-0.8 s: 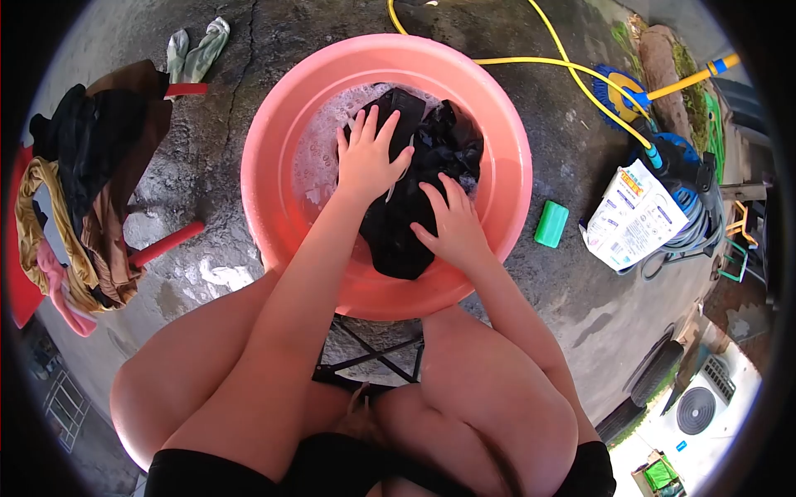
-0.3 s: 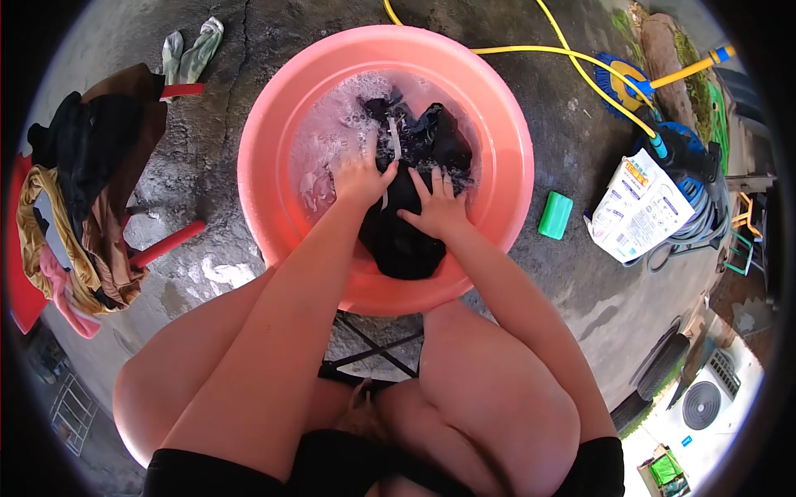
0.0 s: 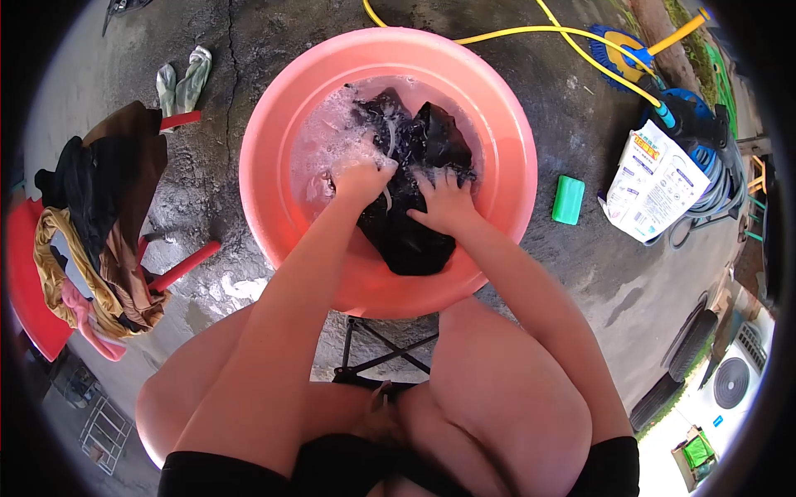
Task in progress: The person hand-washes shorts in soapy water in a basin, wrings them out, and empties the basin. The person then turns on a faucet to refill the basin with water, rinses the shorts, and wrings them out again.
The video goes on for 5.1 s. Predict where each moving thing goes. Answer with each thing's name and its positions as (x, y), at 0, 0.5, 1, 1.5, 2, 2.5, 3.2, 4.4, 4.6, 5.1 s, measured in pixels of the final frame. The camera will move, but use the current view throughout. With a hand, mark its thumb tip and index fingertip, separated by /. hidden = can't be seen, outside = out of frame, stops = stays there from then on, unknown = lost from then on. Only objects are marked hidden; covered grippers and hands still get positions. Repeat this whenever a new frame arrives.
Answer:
black shorts: (412, 181) (398, 192) (409, 189) (401, 195) (410, 186) (400, 183) (397, 177) (393, 210) (393, 282) outside
left hand: (386, 162)/(366, 134) (317, 198)/(307, 185) (373, 177)/(362, 169) (396, 168)/(394, 124) (386, 206)/(397, 181) (327, 239)/(332, 225) (345, 237)/(343, 202) (256, 252)/(287, 236) (203, 233)/(226, 199) unknown
right hand: (412, 209)/(420, 173) (439, 154)/(438, 141) (461, 201)/(470, 201) (413, 223)/(419, 181) (435, 214)/(429, 192) (421, 259)/(424, 237) (438, 231)/(437, 209) (512, 284)/(496, 267) (587, 302)/(576, 275) unknown

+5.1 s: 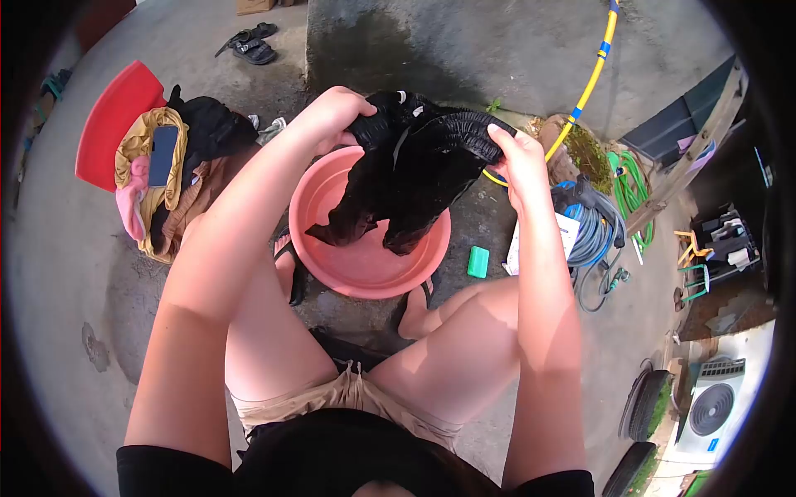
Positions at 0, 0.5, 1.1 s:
black shorts: (408, 164) (384, 195) (407, 178)
left hand: (372, 108)/(378, 113) (433, 135)/(426, 143) (412, 176)/(403, 128)
right hand: (492, 128)/(482, 129) (405, 161)/(426, 140) (449, 148)/(443, 133)

